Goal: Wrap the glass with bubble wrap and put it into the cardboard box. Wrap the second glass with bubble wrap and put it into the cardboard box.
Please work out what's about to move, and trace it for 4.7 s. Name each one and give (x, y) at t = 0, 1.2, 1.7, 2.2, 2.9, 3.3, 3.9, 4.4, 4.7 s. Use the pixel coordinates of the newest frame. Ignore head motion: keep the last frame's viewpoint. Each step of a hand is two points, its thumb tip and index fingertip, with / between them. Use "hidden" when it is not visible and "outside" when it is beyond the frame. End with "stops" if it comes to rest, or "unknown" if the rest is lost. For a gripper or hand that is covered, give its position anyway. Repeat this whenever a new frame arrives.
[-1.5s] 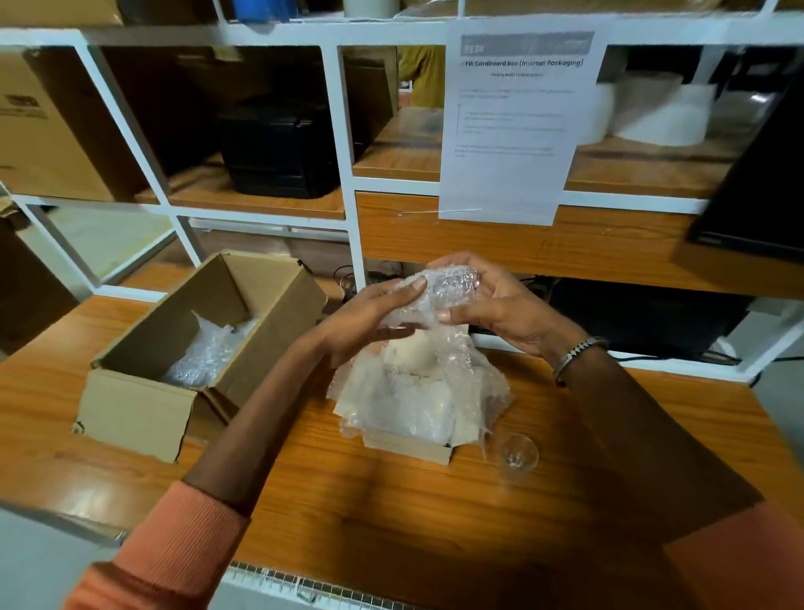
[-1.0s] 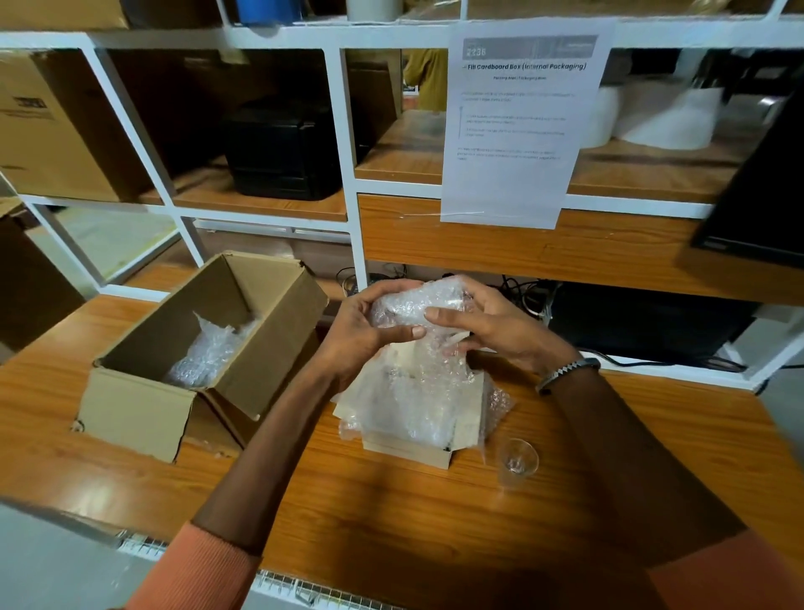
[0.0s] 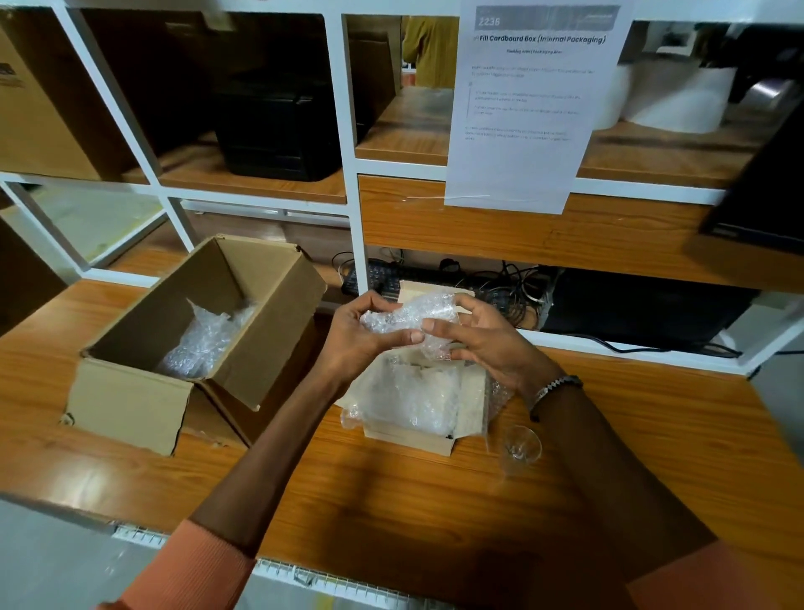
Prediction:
bubble-wrapped glass: (415, 317) (405, 382) (393, 389) (385, 391) (399, 394) stops
long bubble wrap sheet: (200, 341) (200, 341) (200, 341) (200, 341) (200, 341) (200, 341) (205, 284) (388, 206) (436, 283)
left hand: (419, 336)/(398, 317) (365, 377)/(335, 350) (365, 389)/(348, 369) (359, 384)/(344, 367) (333, 348)/(315, 318) (203, 327)/(172, 293) (219, 259)/(226, 268) (346, 206)/(372, 214) (436, 261)/(439, 271)
right hand: (421, 327)/(433, 298) (394, 364)/(409, 369) (378, 387)/(407, 382) (389, 391)/(394, 366) (382, 330)/(379, 319) (237, 304)/(235, 295) (235, 206)/(234, 210) (452, 158)/(449, 157) (539, 217)/(543, 221)

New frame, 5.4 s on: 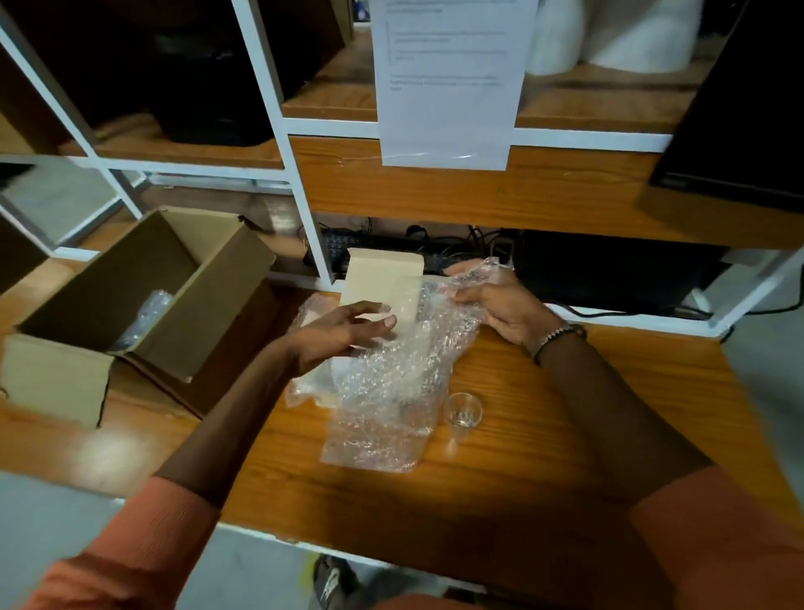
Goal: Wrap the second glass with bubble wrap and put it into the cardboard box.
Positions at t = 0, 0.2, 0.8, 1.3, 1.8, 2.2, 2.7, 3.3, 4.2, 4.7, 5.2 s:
clear drinking glass: (462, 414) (462, 414) (464, 404) (379, 296) (333, 291) (316, 281) (332, 281) (342, 279) (336, 276) (338, 277) (350, 278)
long bubble wrap sheet: (402, 371) (412, 384) (386, 396) (363, 380) (326, 348) (316, 340) (313, 349) (327, 328) (331, 308) (338, 302) (343, 288)
left hand: (395, 321)/(392, 311) (411, 329)/(402, 325) (365, 345)/(373, 335) (334, 293)/(355, 293) (320, 300)/(320, 273) (302, 293)/(300, 268) (308, 284)/(324, 277) (305, 252)/(320, 234) (314, 260)/(331, 260) (299, 239)/(337, 253) (326, 273)/(333, 241)
right hand: (451, 300)/(447, 278) (436, 320)/(429, 296) (468, 433)/(450, 394) (397, 307)/(395, 277) (344, 317)/(341, 220) (326, 293)/(319, 253) (331, 299)/(319, 259) (345, 294)/(349, 253) (345, 298)/(340, 248) (348, 288)/(349, 250) (357, 272)/(356, 253)

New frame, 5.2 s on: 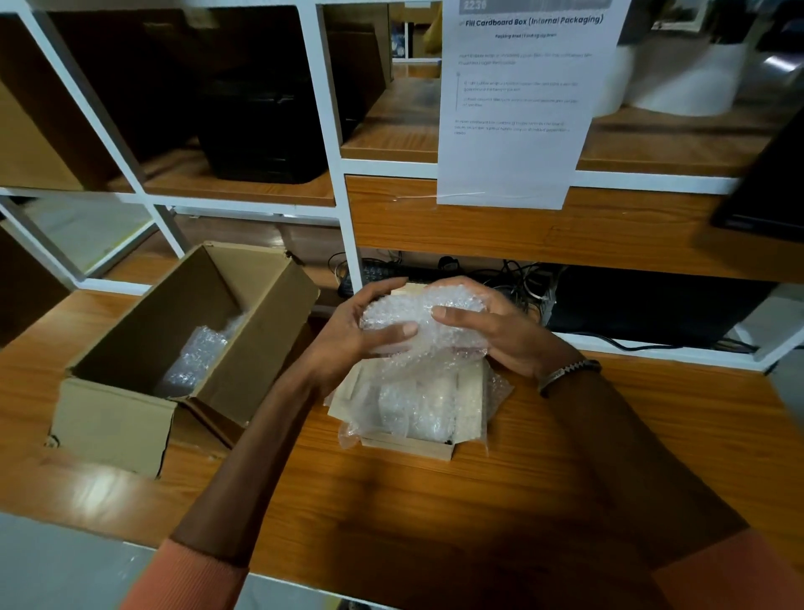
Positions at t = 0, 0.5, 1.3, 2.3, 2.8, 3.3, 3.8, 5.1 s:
bubble-wrapped glass: (396, 409) (396, 409) (396, 409) (384, 397) (388, 397) (396, 401) (391, 397) hidden
clear drinking glass: (423, 321) (421, 331) (438, 379) (423, 405) (427, 402) (432, 404) (430, 404) hidden
long bubble wrap sheet: (423, 333) (421, 335) (438, 379) (423, 405) (427, 402) (432, 404) (430, 404) hidden
left hand: (412, 319)/(410, 284) (411, 332)/(409, 301) (416, 387)/(406, 367) (394, 414)/(399, 365) (392, 415)/(394, 372) (396, 412)/(400, 369) (366, 386)/(328, 359) (360, 410)/(384, 382)
right hand: (436, 316)/(428, 295) (434, 307)/(428, 306) (421, 369)/(443, 335) (425, 423)/(403, 403) (429, 417)/(419, 400) (419, 419)/(415, 397) (477, 398)/(489, 393) (447, 397)/(434, 371)

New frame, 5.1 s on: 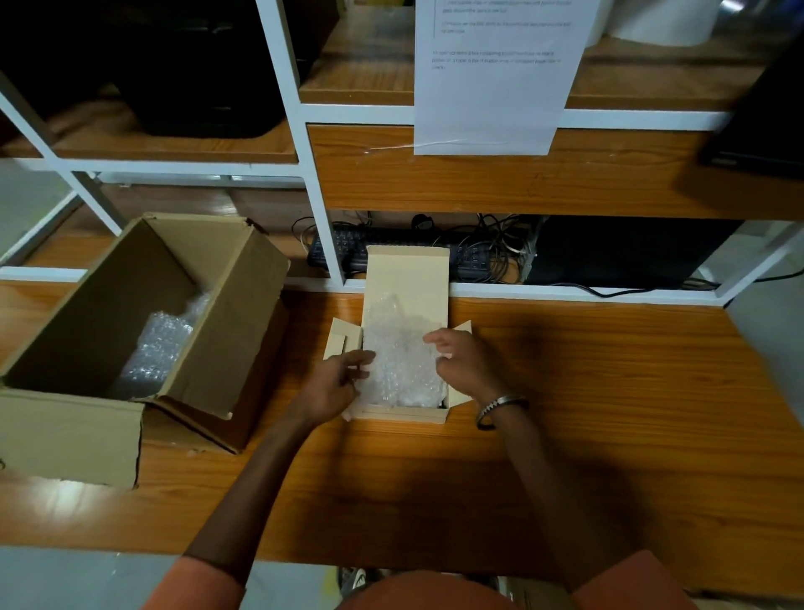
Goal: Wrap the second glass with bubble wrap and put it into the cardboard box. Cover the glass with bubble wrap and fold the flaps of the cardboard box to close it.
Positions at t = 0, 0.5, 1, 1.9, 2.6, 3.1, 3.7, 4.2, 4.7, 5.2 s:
left hand: (350, 385)/(372, 354) (385, 391)/(388, 333) (384, 393)/(386, 332) (372, 392)/(382, 356) (381, 387)/(383, 341) (374, 391)/(390, 336) (379, 379)/(391, 358) (376, 381)/(388, 365) (373, 389)/(385, 366) (368, 392)/(383, 365)
right hand: (440, 363)/(424, 337) (423, 392)/(411, 355) (422, 397)/(407, 348) (403, 388)/(392, 358) (388, 403)/(406, 347) (387, 394)/(404, 350) (407, 376)/(396, 368) (407, 379)/(424, 386) (410, 402)/(403, 393) (405, 375)/(404, 366)

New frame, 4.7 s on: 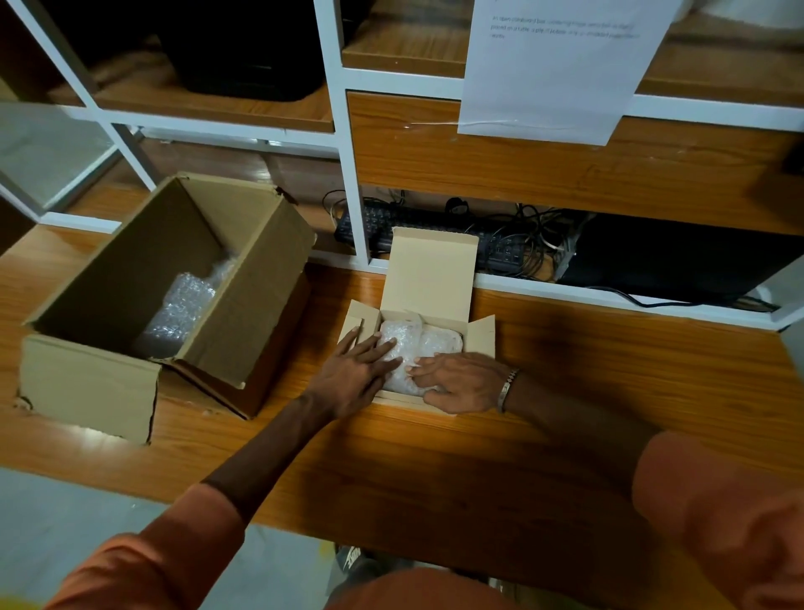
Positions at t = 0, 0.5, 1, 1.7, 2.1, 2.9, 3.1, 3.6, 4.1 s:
square bubble wrap sheet: (176, 313) (176, 313) (176, 313) (215, 319) (186, 278) (393, 321) (417, 324) (416, 354) (417, 359)
left hand: (387, 375)/(401, 353) (381, 377)/(400, 351) (226, 310)/(234, 273) (127, 314)/(101, 283) (115, 253)/(94, 230) (368, 274)/(359, 281) (370, 288)/(364, 290) (382, 317)/(374, 300) (389, 372)/(400, 325)
right hand: (423, 393)/(417, 382) (421, 365)/(421, 355) (278, 255)/(283, 261) (192, 300)/(206, 285) (141, 221)/(151, 225) (439, 276)/(446, 281) (463, 296)/(465, 286) (466, 338)/(461, 304) (452, 388)/(449, 330)

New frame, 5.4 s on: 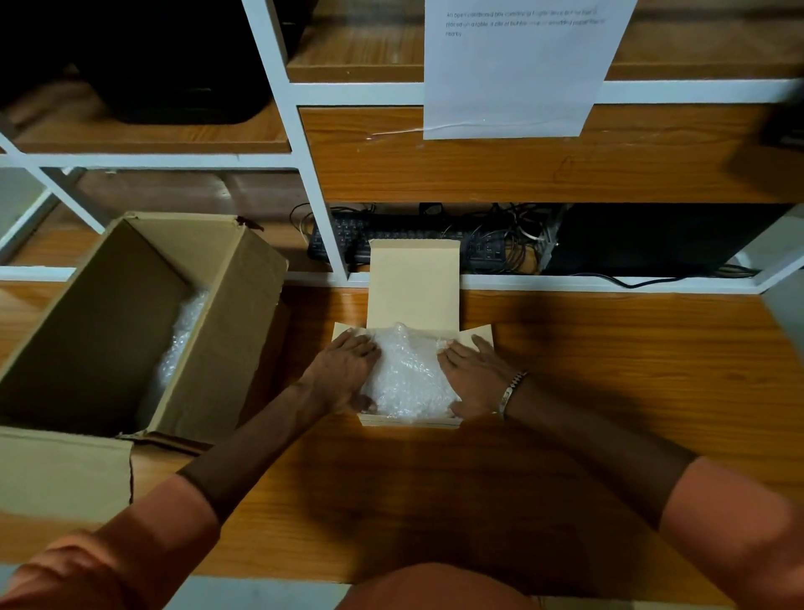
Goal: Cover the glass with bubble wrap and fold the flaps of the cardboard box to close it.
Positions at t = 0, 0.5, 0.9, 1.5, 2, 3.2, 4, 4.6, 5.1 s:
square bubble wrap sheet: (410, 375) (412, 390) (419, 401) (418, 406) (410, 399) (415, 419) (415, 419) (415, 419) hidden
left hand: (381, 399)/(381, 337) (384, 392)/(380, 340) (407, 409)/(393, 332) (403, 406)/(400, 332) (401, 403)/(406, 331) (383, 396)/(392, 365) (389, 394)/(338, 321) (391, 411)/(383, 358) (386, 405)/(381, 381)
right hand: (448, 406)/(439, 346) (442, 404)/(438, 347) (449, 403)/(450, 364) (418, 396)/(421, 329) (418, 407)/(417, 343) (437, 396)/(436, 368) (442, 359)/(460, 322) (462, 424)/(456, 350) (441, 411)/(442, 364)

